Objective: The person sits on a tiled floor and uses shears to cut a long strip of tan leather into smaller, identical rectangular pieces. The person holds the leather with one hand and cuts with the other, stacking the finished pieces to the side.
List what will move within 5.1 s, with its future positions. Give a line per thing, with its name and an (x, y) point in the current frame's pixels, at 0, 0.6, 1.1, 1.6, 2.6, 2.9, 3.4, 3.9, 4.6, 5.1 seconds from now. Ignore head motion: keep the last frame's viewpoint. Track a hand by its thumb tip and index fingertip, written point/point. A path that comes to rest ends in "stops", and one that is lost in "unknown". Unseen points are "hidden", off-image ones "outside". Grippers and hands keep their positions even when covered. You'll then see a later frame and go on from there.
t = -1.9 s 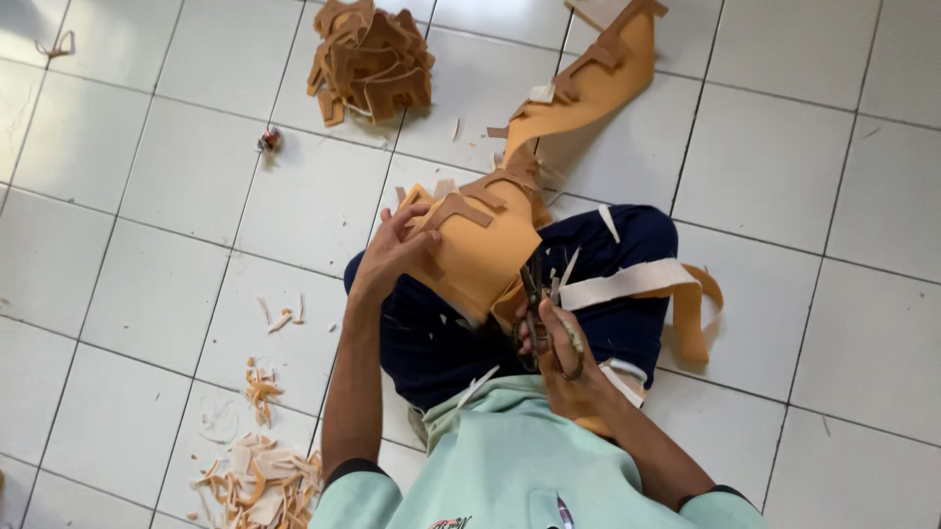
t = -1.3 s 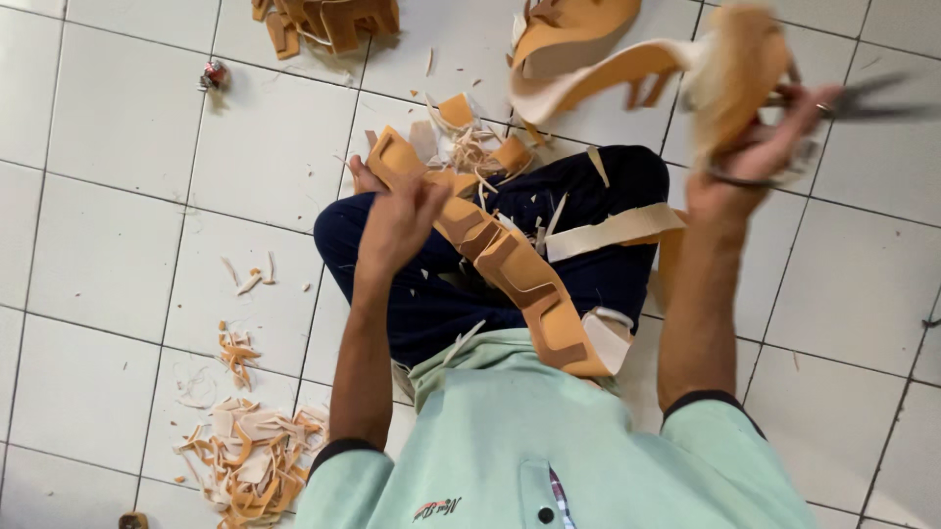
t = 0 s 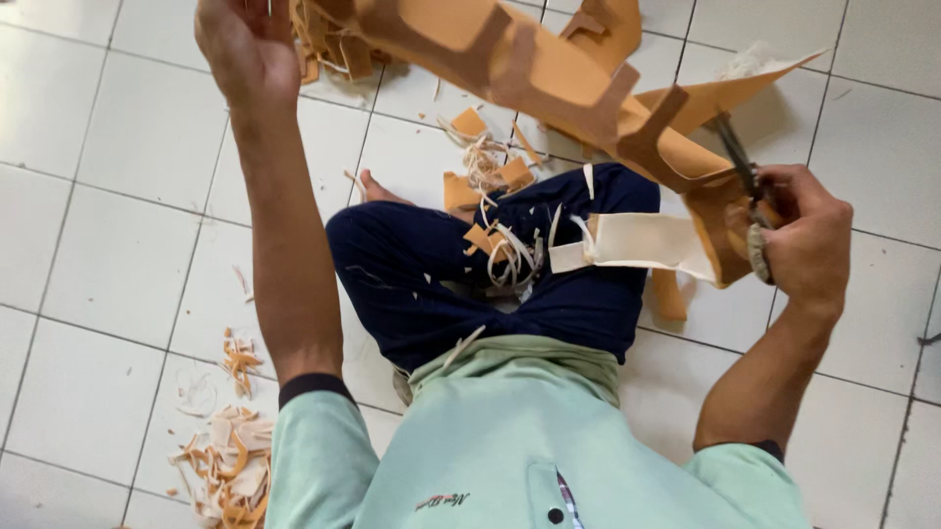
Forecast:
metal shears: (750, 188) (937, 72) (515, 241) (507, 240) (491, 230) (492, 224) (540, 174) (513, 209) (515, 210) (508, 225)
tan leather strip with brown patterns: (537, 76) (657, 71) (634, 145) (632, 144) (623, 143) (624, 142) (653, 139) stops
narrow tan and white leather offcut: (669, 257) (674, 217) stops
rectangular tan leather piece: hidden hidden hidden hidden hidden hidden (469, 249) (415, 183) (406, 166) (425, 170)
right hand: (730, 213)/(751, 181) (890, 111)/(889, 87) (514, 249)/(497, 262) (499, 240)/(487, 252) (486, 238)/(481, 256) (496, 226)/(488, 248) (503, 209)/(518, 192) (498, 221)/(498, 216) (516, 226)/(506, 237) (517, 241)/(518, 258)

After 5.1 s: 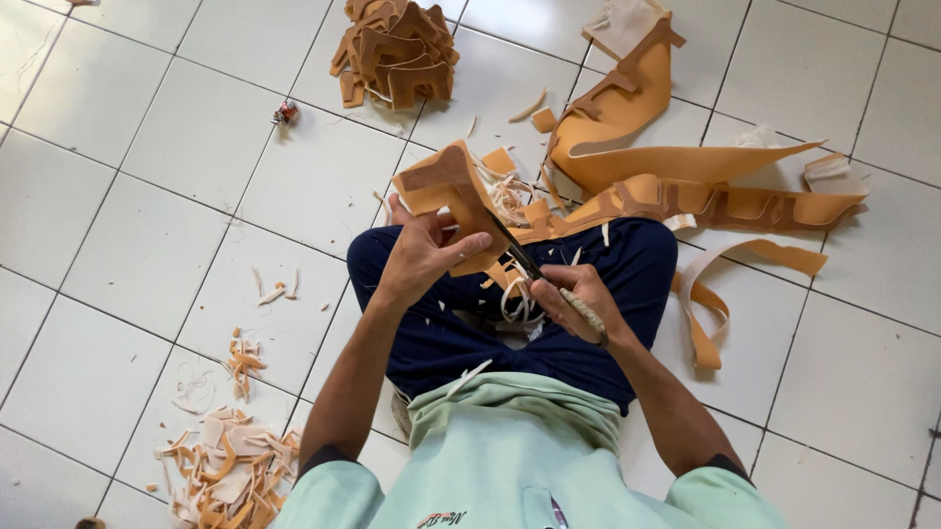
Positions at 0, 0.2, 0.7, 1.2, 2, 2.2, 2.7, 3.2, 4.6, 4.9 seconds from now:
metal shears: (526, 264) (521, 264) (534, 270) (535, 256) (562, 272) (565, 288) (622, 274) (583, 284) (525, 272) (526, 276)
tan leather strip with brown patterns: (676, 201) (676, 201) (676, 201) (676, 201) (676, 201) (676, 201) (676, 201) (671, 201) (634, 198) (640, 198)
rectangular tan leather piece: (453, 203) (454, 205) (484, 232) (504, 252) (457, 118) (423, 79) stops
left hand: (480, 233)/(454, 199) (471, 212)/(450, 188) (484, 221)/(476, 199) (493, 220)/(489, 205) (432, 110)/(424, 92) (415, 106)/(417, 113) (434, 238)/(422, 225) (556, 230)/(534, 232) (501, 226)/(503, 195) (507, 240)/(510, 204)
right hand: (534, 282)/(532, 298) (528, 284)/(521, 298) (528, 280)/(528, 301) (534, 265)/(522, 277) (579, 277)/(555, 303) (582, 294)/(554, 319) (628, 278)/(599, 297) (588, 287)/(565, 306) (523, 286)/(512, 294) (526, 288)/(521, 310)

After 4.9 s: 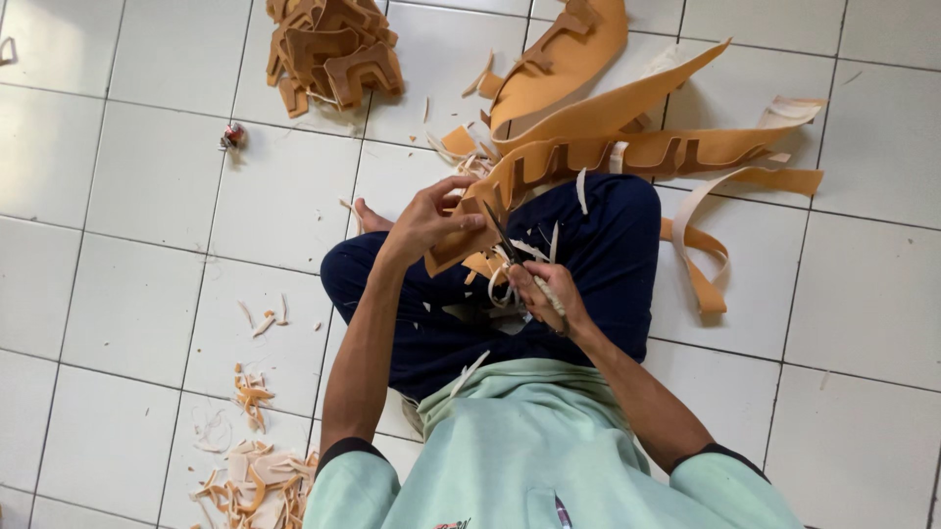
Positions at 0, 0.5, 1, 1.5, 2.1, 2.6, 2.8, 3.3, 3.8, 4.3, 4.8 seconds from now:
metal shears: (512, 256) (538, 219) (553, 168) (516, 211) (521, 237) (521, 244) (524, 241) (532, 241) (537, 242) (544, 245) (549, 257)
tan leather strip with brown patterns: (610, 154) (636, 157) stops
rectangular tan leather piece: hidden (480, 234) (492, 220) (418, 169) (427, 183) (433, 196) (459, 213) (472, 216) (497, 227) (478, 245) (352, 43)
left hand: (484, 224)/(481, 185) (478, 208)/(464, 186) (509, 249)/(503, 228) (450, 165)/(435, 149) (462, 206)/(450, 193) (456, 201)/(448, 186) (472, 207)/(466, 194) (486, 211)/(485, 192) (488, 195)/(491, 181) (488, 217)/(490, 197) (343, 74)/(337, 68)
right hand: (512, 268)/(514, 290) (510, 247)/(515, 235) (517, 206)/(524, 185) (520, 237)/(509, 242) (529, 256)/(515, 251) (524, 263)/(518, 271) (521, 260)/(512, 269) (529, 263)/(517, 266) (538, 254)/(526, 267) (551, 265)/(540, 275) (563, 265)/(545, 291)

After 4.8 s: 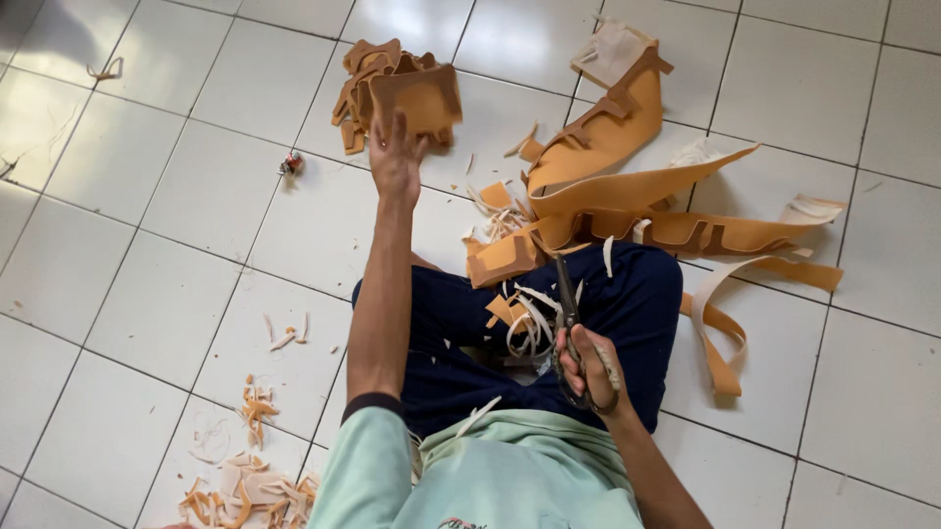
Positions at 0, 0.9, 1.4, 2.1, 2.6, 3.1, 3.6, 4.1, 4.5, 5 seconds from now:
metal shears: (569, 316) (559, 345) (539, 314) (553, 304) (570, 261) (538, 293) (544, 297) stops
tan leather strip with brown patterns: (647, 229) (632, 207) (607, 221) (632, 224) stops
rectangular tan leather piece: (416, 100) (427, 121) stops
rectangular tan leather piece: hidden hidden hidden (493, 309) (470, 241) (455, 235) (468, 233) (496, 254) (503, 270) (499, 299)
left hand: (401, 124)/(396, 118) (535, 253)/(532, 224) (516, 288)/(512, 247) (524, 314)/(527, 268) (507, 267)/(505, 258) (492, 242)/(486, 227) (503, 267)/(501, 256) (514, 266)/(509, 254) (493, 237)/(495, 212) (506, 266)/(507, 236)
right hand: (582, 326)/(561, 350) (565, 347)/(544, 359) (538, 328)/(527, 328) (547, 319)/(543, 334) (544, 277)/(548, 270) (539, 310)/(524, 320) (550, 321)/(538, 324) (547, 314)/(533, 318) (546, 316)/(538, 329) (558, 320)/(541, 323)

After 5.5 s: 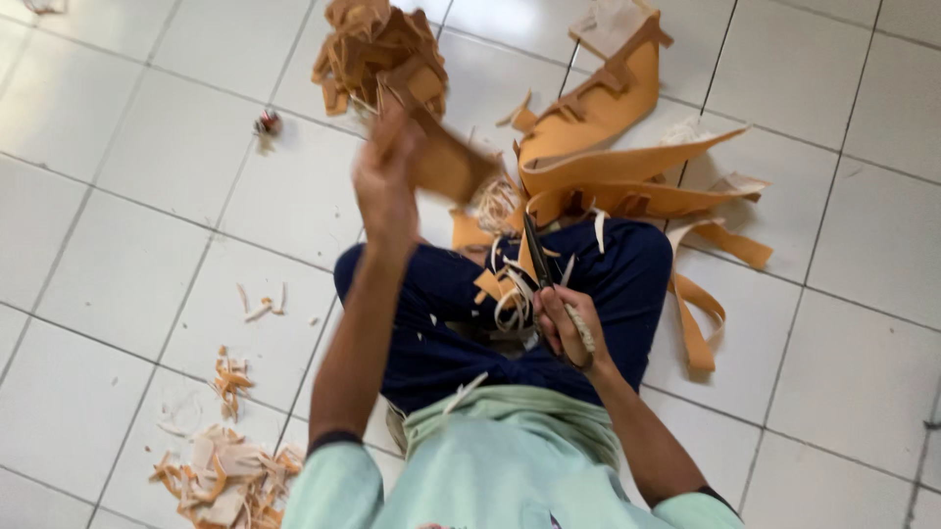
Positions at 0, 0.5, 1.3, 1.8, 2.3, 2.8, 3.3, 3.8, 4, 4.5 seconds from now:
metal shears: (544, 276) (571, 313) (520, 293) (517, 286) (520, 294) (540, 257) (508, 263) (501, 262) (489, 271) (518, 290)
tan leather strip with brown patterns: (617, 198) (623, 198) (548, 201) (543, 205) (550, 217) (559, 211) stops
rectangular tan leather piece: (441, 153) (404, 103) stops
rectangular tan leather piece: hidden hidden hidden hidden hidden (488, 276) (423, 207) (410, 207) (409, 204) (449, 231)
left hand: (419, 140)/(402, 113) (527, 213)/(525, 226) (480, 223)/(467, 209) (495, 258)/(495, 217) (498, 282)/(506, 235) (497, 266)/(499, 261) (455, 215)/(451, 198) (439, 220)/(444, 205) (441, 232)/(441, 219) (470, 249)/(470, 234)
right hand: (548, 291)/(537, 315) (576, 316)/(554, 338) (512, 303)/(514, 304) (518, 303)/(502, 300) (520, 307)/(508, 317) (509, 277)/(521, 268) (505, 276)/(496, 280) (497, 279)/(493, 294) (494, 290)/(483, 288) (522, 312)/(512, 317)

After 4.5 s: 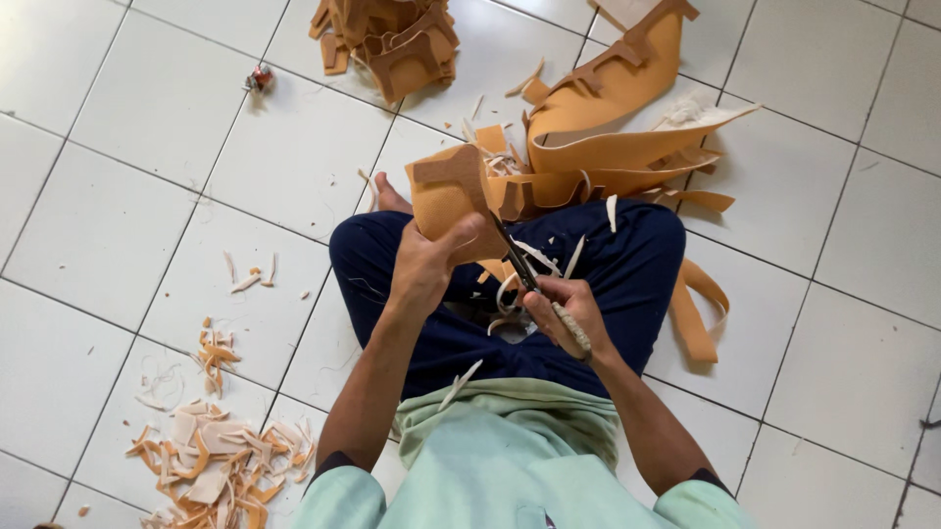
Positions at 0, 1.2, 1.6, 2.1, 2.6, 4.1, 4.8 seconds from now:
metal shears: (523, 270) (540, 274) (548, 265) (569, 285) (533, 299) (561, 240) (472, 272)
tan leather strip with brown patterns: (566, 188) (566, 188) (566, 188) (576, 186) (590, 173) (550, 194) (550, 194)
rectangular tan leather piece: (454, 203) (497, 272) (476, 249) (421, 97) stops
rectangular tan leather piece: hidden hidden hidden hidden hidden (502, 261) (432, 279)
left hand: (476, 223)/(477, 208) (504, 236)/(506, 208) (468, 213)/(469, 188) (504, 188)/(485, 151) (509, 219)/(511, 187) (507, 291)/(489, 252) (418, 307)/(436, 260)
right hand: (528, 293)/(515, 299) (543, 293)/(523, 293) (555, 284)/(545, 308) (583, 286)/(553, 307) (539, 307)/(515, 313) (522, 267)/(529, 246) (489, 275)/(459, 299)

